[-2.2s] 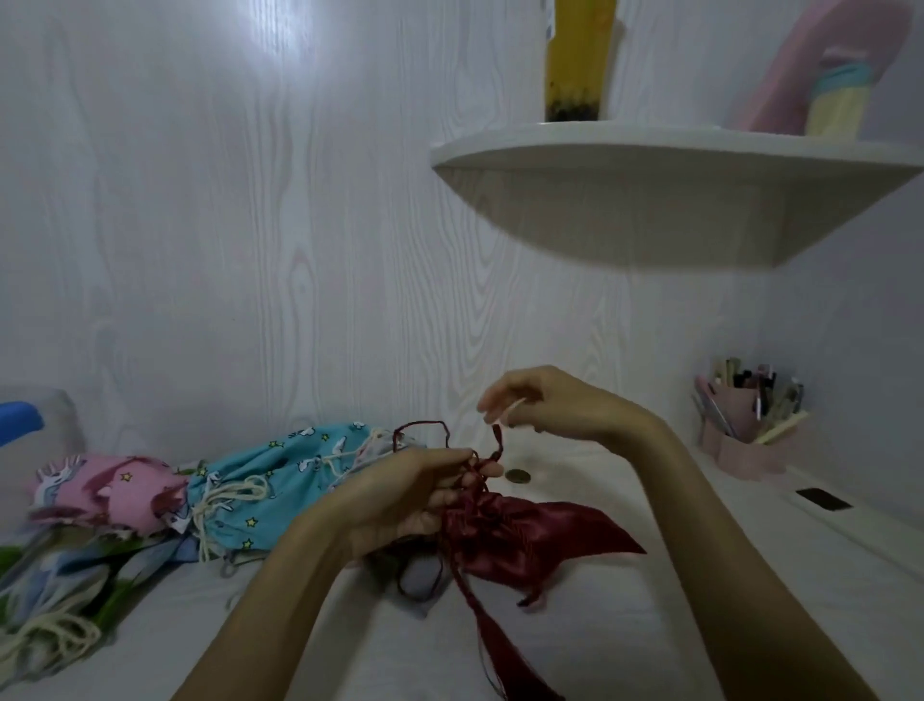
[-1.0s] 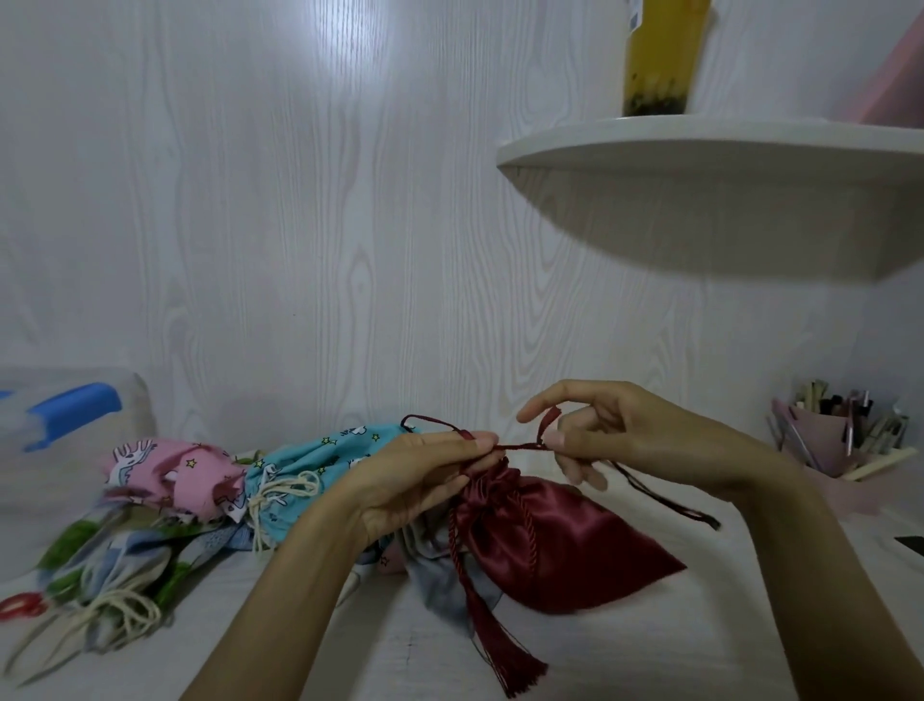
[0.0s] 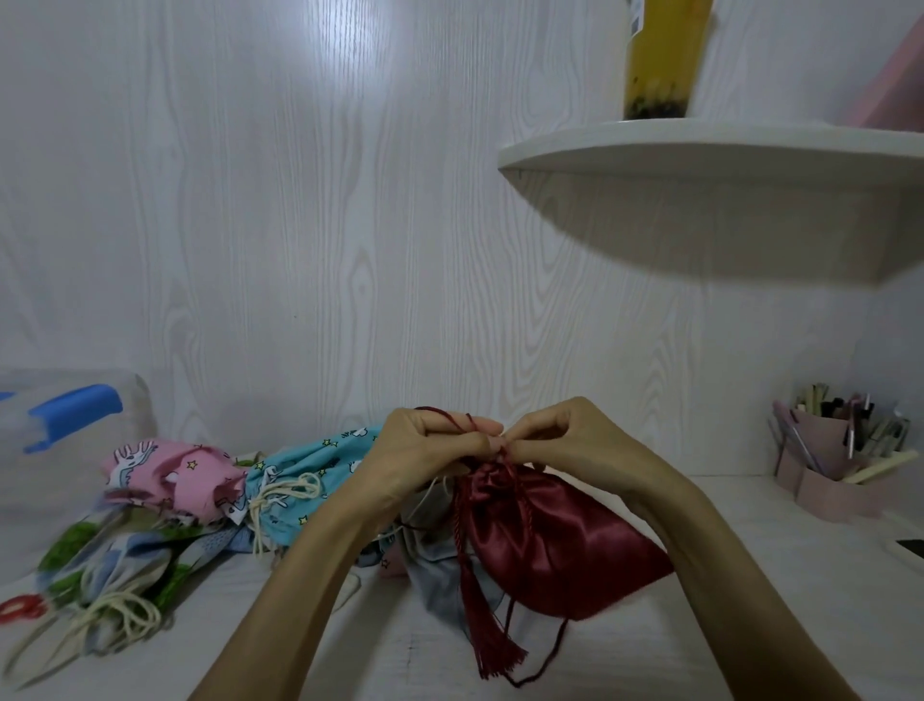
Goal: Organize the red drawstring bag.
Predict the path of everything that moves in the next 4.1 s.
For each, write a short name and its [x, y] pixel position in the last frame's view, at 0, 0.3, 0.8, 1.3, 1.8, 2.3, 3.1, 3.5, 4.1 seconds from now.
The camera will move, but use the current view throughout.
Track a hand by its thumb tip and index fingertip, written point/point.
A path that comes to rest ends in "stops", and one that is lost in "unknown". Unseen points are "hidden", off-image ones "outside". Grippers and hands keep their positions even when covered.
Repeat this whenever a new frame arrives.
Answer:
red satin drawstring bag: [556, 542] [555, 527] [512, 559] [527, 592] [559, 534] [550, 554] [541, 549] [527, 534] [574, 608]
left hand: [499, 448]/[504, 439] [469, 423]/[470, 403] [490, 409]/[484, 399] [506, 468]/[507, 449] [481, 438]/[485, 428] [473, 442]/[472, 434] [432, 413]/[445, 430] [420, 390]/[434, 394] [508, 464]/[529, 485]
right hand: [496, 454]/[487, 455] [503, 431]/[502, 442] [496, 412]/[480, 434] [515, 473]/[512, 481] [506, 435]/[507, 447] [565, 392]/[595, 432] [527, 461]/[539, 488] [519, 454]/[543, 488] [574, 419]/[604, 473]

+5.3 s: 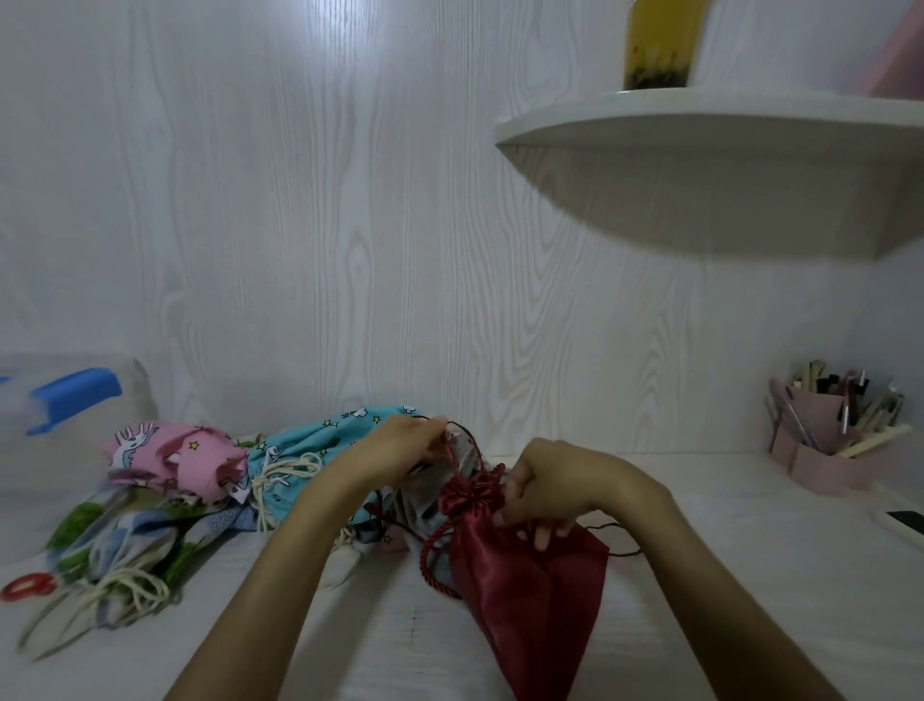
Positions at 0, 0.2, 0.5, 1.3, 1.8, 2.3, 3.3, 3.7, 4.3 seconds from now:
red satin drawstring bag: [527, 585] [525, 587] [485, 581] [581, 639] [589, 613] [543, 586] [590, 566] [492, 566] [504, 558]
left hand: [448, 423]/[451, 450] [462, 443]/[421, 469] [473, 412]/[488, 431] [566, 504]/[541, 535] [544, 449]/[526, 495] [522, 436]/[535, 452] [521, 436]/[504, 409] [501, 409]/[502, 401] [496, 413]/[496, 411]
right hand: [489, 520]/[512, 526] [487, 517]/[509, 526] [487, 481]/[497, 510] [510, 388]/[551, 430] [572, 459]/[537, 448] [552, 400]/[545, 427] [527, 435]/[525, 441] [509, 414]/[500, 432] [516, 414]/[506, 416]

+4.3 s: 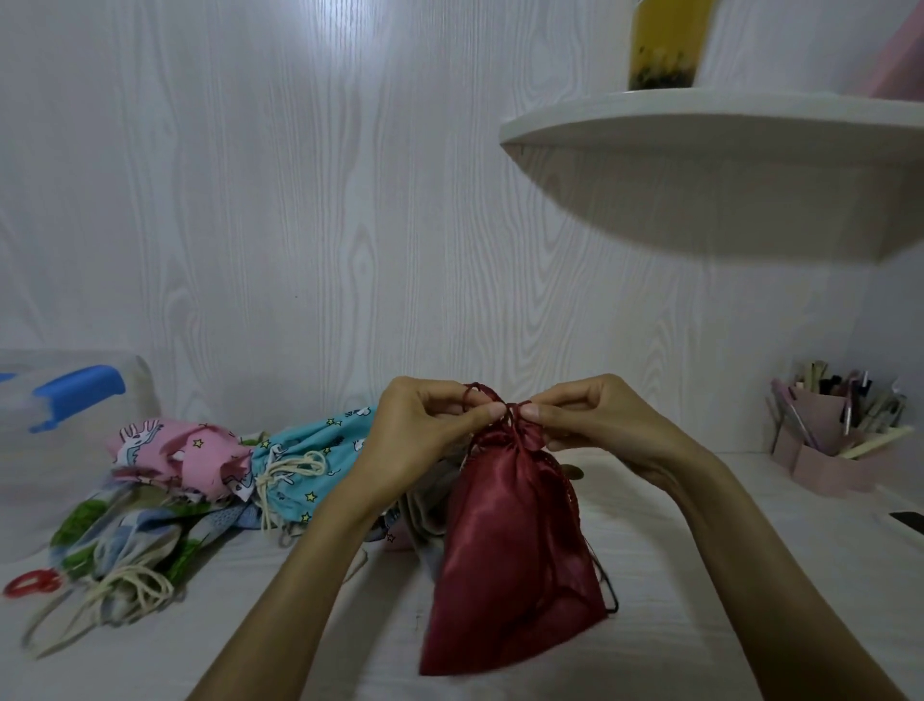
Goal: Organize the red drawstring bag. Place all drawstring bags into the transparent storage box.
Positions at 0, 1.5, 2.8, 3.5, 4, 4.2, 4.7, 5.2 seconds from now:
red satin drawstring bag: [508, 556] [266, 459] [287, 460] stops
clear box lid with blue handle: [46, 367] [46, 367] [46, 367] outside outside outside outside outside
left hand: [500, 412]/[500, 410] [231, 339]/[231, 351] outside outside outside outside outside [223, 418]/[201, 461]
right hand: [521, 413]/[511, 415] [309, 356]/[332, 346] [158, 407]/[160, 416] [87, 367]/[128, 371] [80, 317]/[135, 355] [173, 412]/[198, 450] outside [440, 419]/[485, 424]

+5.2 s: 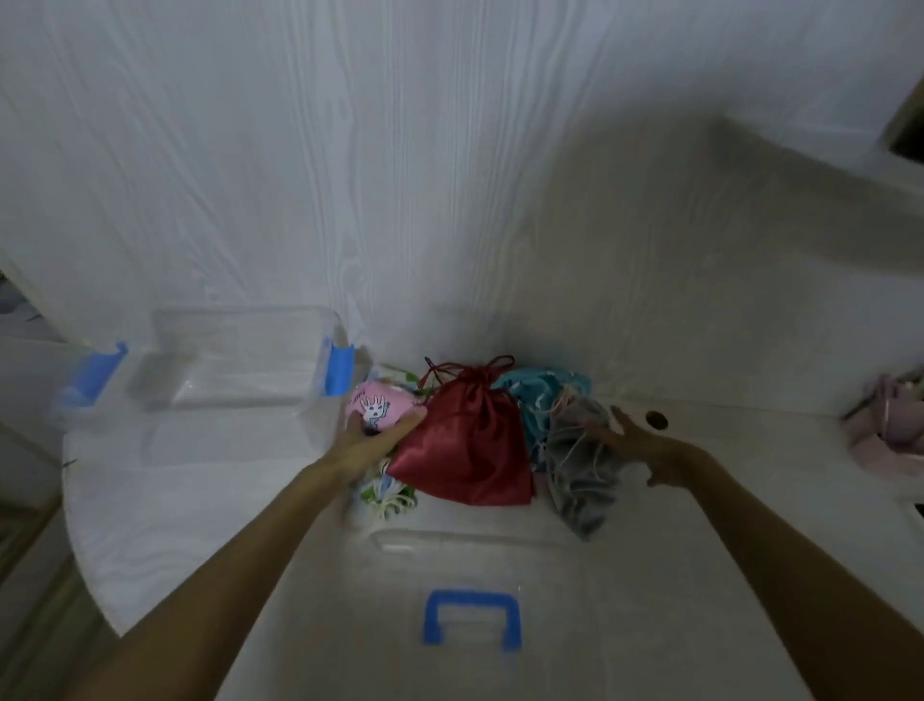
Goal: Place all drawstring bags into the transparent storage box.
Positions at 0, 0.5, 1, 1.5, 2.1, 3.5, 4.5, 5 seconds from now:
red satin drawstring bag: [469, 445] [467, 460] [476, 442] [380, 277] [185, 382] [307, 389] stops
bunch of pink, teal, floral and gray drawstring bags: [541, 426] [508, 419] [482, 390] [399, 204] [213, 324] [309, 357] [300, 359] [300, 359]
clear box lid with blue handle: [474, 622] [474, 622] [474, 622] [474, 622] [474, 622] [474, 622] [406, 554] [274, 351]
left hand: [426, 418]/[394, 418] [477, 433]/[412, 385] [465, 420]/[465, 393] [361, 243]/[360, 221] [156, 351]/[162, 331] [248, 405]/[226, 399] [269, 539]/[246, 497] [163, 316]/[153, 313]
right hand: [579, 423]/[604, 407] [492, 450]/[527, 391] [493, 411]/[500, 385] [416, 230]/[416, 195] [217, 338]/[228, 318] [311, 416]/[323, 360] [529, 531]/[547, 512] [375, 357]/[394, 350]

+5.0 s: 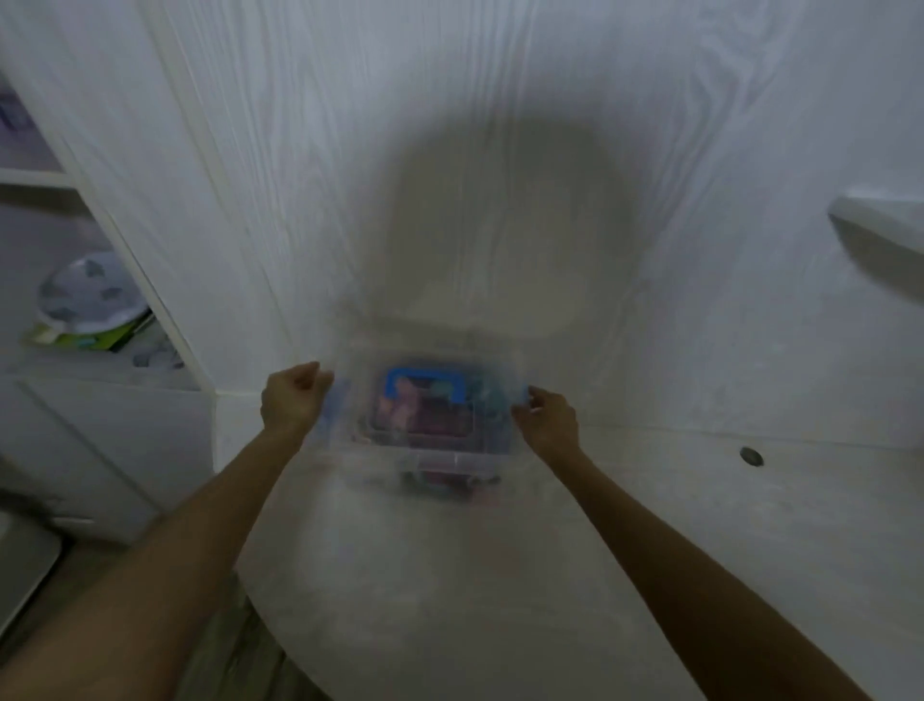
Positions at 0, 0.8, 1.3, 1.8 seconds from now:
left hand: [333, 373]/[315, 370] [341, 389]/[323, 373] [341, 390]/[310, 384] [337, 392]/[333, 404]
right hand: [515, 406]/[524, 398] [506, 382]/[527, 364] [522, 410]/[550, 417] [515, 412]/[521, 424]

